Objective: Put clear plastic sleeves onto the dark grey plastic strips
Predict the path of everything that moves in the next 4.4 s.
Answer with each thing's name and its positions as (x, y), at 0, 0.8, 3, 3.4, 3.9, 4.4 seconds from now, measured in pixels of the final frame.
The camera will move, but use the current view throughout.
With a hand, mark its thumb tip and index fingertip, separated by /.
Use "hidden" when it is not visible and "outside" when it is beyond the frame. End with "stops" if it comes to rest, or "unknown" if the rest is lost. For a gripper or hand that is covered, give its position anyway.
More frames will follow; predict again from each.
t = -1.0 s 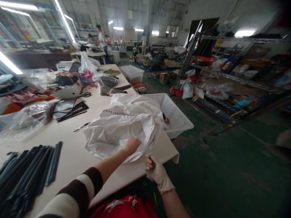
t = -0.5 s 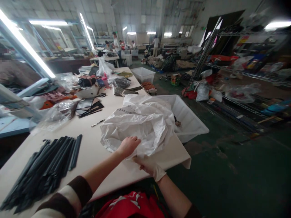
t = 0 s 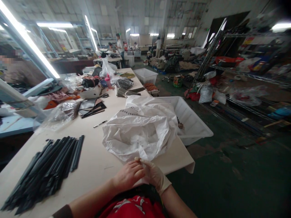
bunch of clear plastic sleeves: (142, 155) (157, 160) (139, 167) (165, 161) (173, 163) (147, 169)
left hand: (142, 177)/(144, 175) (134, 142)/(135, 144) (128, 170)/(129, 162) (135, 143)/(141, 137) (142, 142)/(144, 142) (145, 167)/(150, 161)
right hand: (142, 161)/(140, 159) (157, 152)/(152, 155) (135, 159)/(134, 155) (166, 158)/(162, 150) (174, 156)/(171, 152) (149, 153)/(144, 164)

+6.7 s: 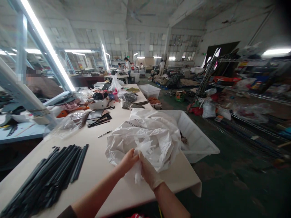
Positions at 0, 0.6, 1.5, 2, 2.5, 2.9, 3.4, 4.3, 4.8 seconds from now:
bunch of clear plastic sleeves: hidden (120, 163) (72, 185) (89, 163) (80, 160) (85, 163) (80, 168) (96, 161) (89, 166)
dark grey plastic strip: hidden hidden hidden (73, 159) (61, 170) (58, 185) (70, 172) (75, 165) (75, 165)
dark grey plastic strip: hidden hidden hidden (68, 164) (52, 165) (49, 177) (58, 168) (79, 158) (83, 150)
dark grey plastic strip: hidden hidden hidden hidden (74, 169) (72, 176) stops
left hand: (140, 154)/(139, 154) (109, 161)/(110, 167) (86, 154)/(88, 157) (72, 166)/(70, 166) (49, 179)/(55, 179) (45, 195)/(50, 196) (54, 189)/(57, 193) (80, 167)/(83, 169) (79, 165)/(79, 168)

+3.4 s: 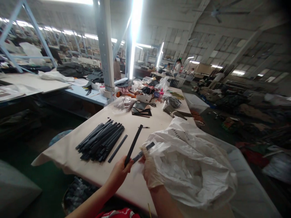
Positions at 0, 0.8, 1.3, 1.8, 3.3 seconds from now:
bunch of clear plastic sleeves: (149, 156) (152, 154) (149, 157) (161, 157) (156, 154)
dark grey plastic strip: (133, 145) (133, 141) (146, 140) (140, 160) (143, 155)
left hand: (131, 162)/(130, 165) (134, 148)/(134, 151) (143, 151)/(141, 153) (132, 166)/(131, 166) (134, 163)/(134, 156)
right hand: (144, 150)/(142, 156) (150, 149)/(148, 150) (142, 155)/(141, 158) (161, 144)/(159, 150) (141, 158)/(141, 165)

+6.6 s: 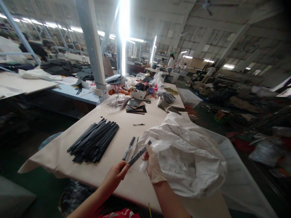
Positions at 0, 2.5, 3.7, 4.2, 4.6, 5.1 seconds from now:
bunch of clear plastic sleeves: (152, 151) (147, 152) (142, 144) (146, 146) (149, 147) (154, 150)
handful of dark grey plastic strips: hidden hidden (108, 136) (114, 143) (131, 155) (132, 160)
left hand: (129, 164)/(126, 172) (139, 154)/(136, 156) (107, 137)/(108, 137) (116, 145)/(114, 149) (127, 169)/(127, 167) (129, 174)/(128, 172)
right hand: (147, 148)/(146, 155) (140, 151)/(141, 157) (136, 146)/(138, 156) unknown

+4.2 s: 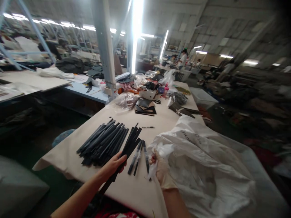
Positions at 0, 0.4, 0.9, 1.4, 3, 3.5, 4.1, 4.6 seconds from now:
bunch of clear plastic sleeves: (162, 159) (167, 163) (176, 170) (167, 172) (155, 157) (163, 163) (175, 171) (174, 162)
handful of dark grey plastic strips: (125, 153) (146, 172) (148, 179) (139, 176) (136, 153) (149, 159) (153, 174) (150, 173)
left hand: (128, 155)/(126, 160) (142, 191)/(141, 187) (145, 198)/(143, 194) (138, 195)/(138, 190) (141, 160)/(138, 162) (155, 168)/(151, 168) (154, 190)/(150, 190) (151, 189)/(146, 189)

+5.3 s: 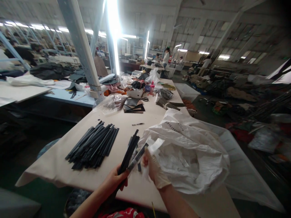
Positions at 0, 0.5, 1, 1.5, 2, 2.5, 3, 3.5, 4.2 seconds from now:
bunch of clear plastic sleeves: (151, 153) (148, 153) (145, 152) (155, 152) (155, 153) (154, 152) (146, 157) (144, 151) (147, 163)
handful of dark grey plastic strips: (127, 157) (129, 150) (132, 145) (131, 160) (129, 165) (130, 160) (127, 155) (134, 148) (136, 152)
left hand: (133, 169)/(129, 170) (133, 151)/(131, 155) (138, 153)/(134, 155) (129, 173)/(130, 177) (137, 167)/(134, 171) (135, 168)/(131, 170) (132, 159)/(130, 163) (137, 155)/(135, 156) (141, 161)/(139, 162)
right hand: (144, 150)/(142, 154) (146, 147)/(144, 146) (137, 152)/(138, 155) (153, 140)/(154, 145) (141, 157)/(143, 164) (145, 151)/(145, 158) (140, 152)/(138, 154) (142, 147)/(139, 150) (141, 159)/(138, 156)

